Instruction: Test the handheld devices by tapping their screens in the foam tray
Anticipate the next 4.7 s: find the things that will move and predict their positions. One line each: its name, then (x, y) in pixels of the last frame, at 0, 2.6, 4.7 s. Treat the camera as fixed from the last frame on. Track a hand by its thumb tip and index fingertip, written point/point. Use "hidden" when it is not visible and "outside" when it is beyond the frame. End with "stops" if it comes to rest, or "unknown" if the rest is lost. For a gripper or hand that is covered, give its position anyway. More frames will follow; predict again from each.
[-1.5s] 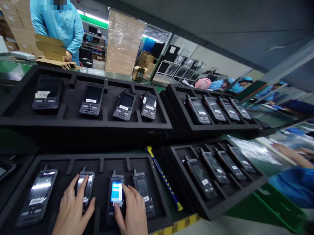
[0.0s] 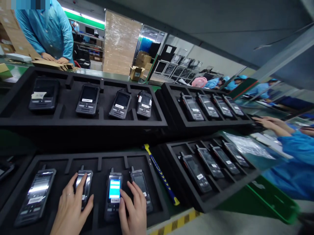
black foam tray with four handheld devices: (97, 193) (220, 187) (236, 173)
right hand: (124, 199)/(120, 190) (313, 204)/(313, 205) unknown

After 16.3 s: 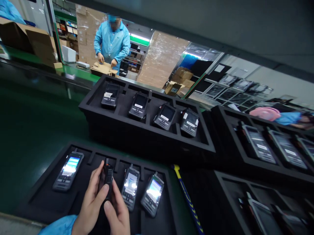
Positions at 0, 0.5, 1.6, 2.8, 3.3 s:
black handheld radio device: (106, 183) (103, 185) (97, 182) (94, 186) (94, 186)
black handheld radio device: (130, 187) (130, 187) (130, 187) (123, 185) (112, 188)
left hand: (105, 180)/(102, 163) (101, 176)/(96, 162) (104, 181)/(97, 161) (119, 184)/(118, 168) (113, 175)/(109, 160)
right hand: (107, 202)/(111, 180) (107, 197)/(107, 178) (128, 196)/(135, 178) (123, 196)/(131, 180) (110, 218)/(115, 195)

